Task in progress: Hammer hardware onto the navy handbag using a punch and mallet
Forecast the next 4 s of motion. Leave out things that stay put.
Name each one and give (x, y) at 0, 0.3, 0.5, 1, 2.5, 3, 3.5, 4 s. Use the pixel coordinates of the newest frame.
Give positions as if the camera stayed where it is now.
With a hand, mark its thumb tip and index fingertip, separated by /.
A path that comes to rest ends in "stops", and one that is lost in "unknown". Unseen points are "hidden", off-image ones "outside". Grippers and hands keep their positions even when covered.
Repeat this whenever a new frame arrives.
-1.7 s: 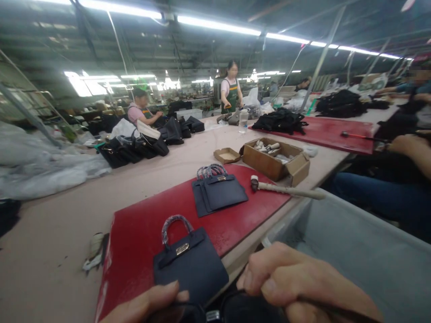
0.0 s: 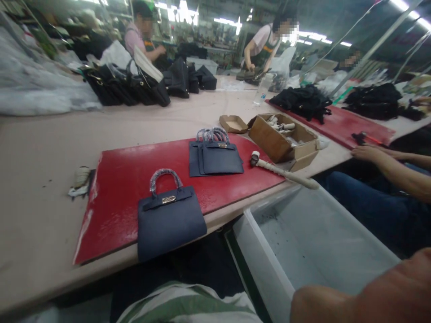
navy handbag panel with gold clasp: (170, 222) (170, 222) (170, 222) (170, 222) (170, 222) (168, 218) (149, 210) (163, 196)

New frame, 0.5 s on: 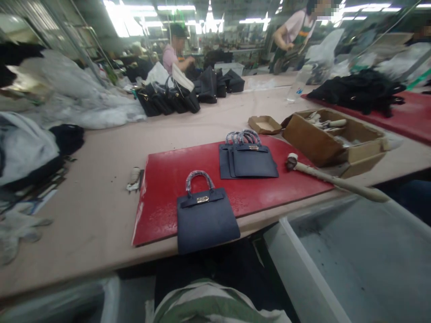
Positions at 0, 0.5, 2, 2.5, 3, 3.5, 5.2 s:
navy handbag panel with gold clasp: (207, 221) (207, 221) (207, 221) (201, 218) (183, 208) (195, 196) (194, 196)

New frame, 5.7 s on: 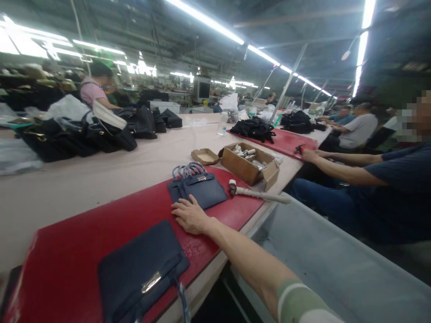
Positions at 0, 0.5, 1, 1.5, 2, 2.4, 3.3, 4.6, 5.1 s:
tape-wrapped metal punch: outside outside outside outside outside outside (89, 311) outside outside
right hand: (176, 220)/(172, 214) (178, 217)/(169, 213) (136, 310)/(132, 284) (151, 281)/(143, 264) (148, 290)/(141, 266) (144, 298)/(139, 268) (160, 278)/(155, 253) (160, 280)/(154, 255) (160, 278)/(160, 271)

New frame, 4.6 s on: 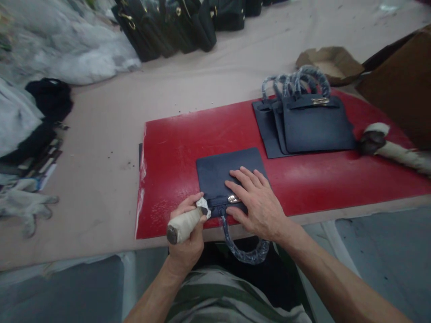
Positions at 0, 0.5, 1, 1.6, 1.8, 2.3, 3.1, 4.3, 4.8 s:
tape-wrapped metal punch: (187, 222) (186, 221) (187, 222) (191, 208) (193, 209) (197, 205) (197, 197) (203, 196) (208, 194)
hammer with wrapped handle: (401, 154) (401, 154) (401, 154) (401, 154) (401, 154) (401, 154) (401, 154) outside (430, 214)
left hand: (203, 215)/(197, 211) (202, 215)/(194, 207) (202, 214)/(195, 207) (205, 207)/(201, 200) (206, 207)/(204, 200) (207, 205)/(208, 196) (210, 205)/(208, 197) (215, 206)/(214, 193) (213, 204)/(215, 199)
right hand: (228, 207)/(226, 184) (230, 208)/(229, 201) (230, 209)/(229, 204) (231, 209)/(229, 204) (232, 209)/(229, 204) (233, 210)/(229, 203) (257, 213)/(254, 199) outside (430, 186)/(422, 206)

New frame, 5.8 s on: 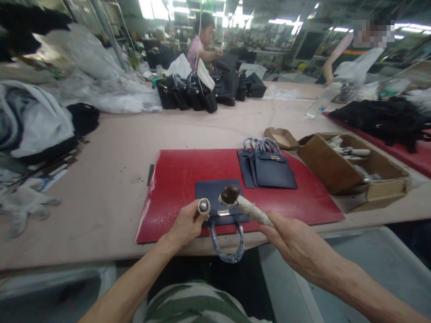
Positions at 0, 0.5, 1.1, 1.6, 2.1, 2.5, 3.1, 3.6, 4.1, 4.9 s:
navy handbag panel with gold clasp: (218, 204) (218, 204) (219, 202) (217, 199) (217, 205) (212, 202) (211, 203) (210, 210) (210, 212) (206, 207)
tape-wrapped metal punch: (204, 207) (204, 208) (194, 212) (217, 207) (205, 210) (208, 209) (208, 207) (211, 205) (212, 208) (215, 209)
hammer with wrapped handle: (269, 222) (307, 228) stops
left hand: (206, 214)/(208, 211) (207, 214)/(207, 211) (203, 213)/(200, 209) (226, 212)/(224, 209) (217, 217)/(216, 211) (221, 218)/(219, 212) (221, 215)/(218, 211) (223, 213)/(221, 211) (221, 217)/(222, 213) (221, 216)/(224, 210)
right hand: (260, 224)/(266, 231) (289, 220)/(295, 221) (244, 220)/(242, 210) (243, 223)/(244, 220) (230, 233)/(227, 222) (228, 231)/(225, 230) (227, 229)/(225, 229) (229, 231)/(230, 206) (230, 230)/(232, 207) (234, 233)/(231, 217)

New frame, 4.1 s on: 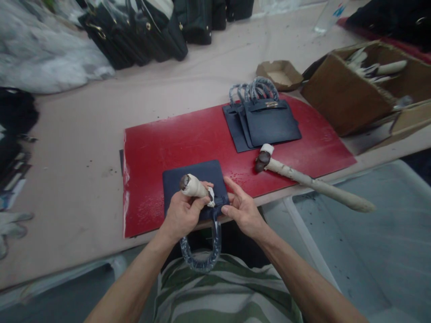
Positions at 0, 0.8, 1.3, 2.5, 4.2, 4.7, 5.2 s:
tape-wrapped metal punch: (196, 188) (202, 187) (207, 190) (215, 191) (102, 180) (91, 192) (81, 213)
hammer with wrapped handle: (310, 181) (310, 181) (310, 181) hidden (294, 183) stops
left hand: (209, 196)/(210, 189) (210, 193)/(213, 185) (213, 195)/(215, 186) (217, 196)/(221, 193) (126, 181)/(129, 181) (108, 198)/(106, 203) (139, 202)/(140, 200)
right hand: (221, 208)/(223, 178) (228, 207)/(224, 189) (278, 187)/(276, 175) unknown

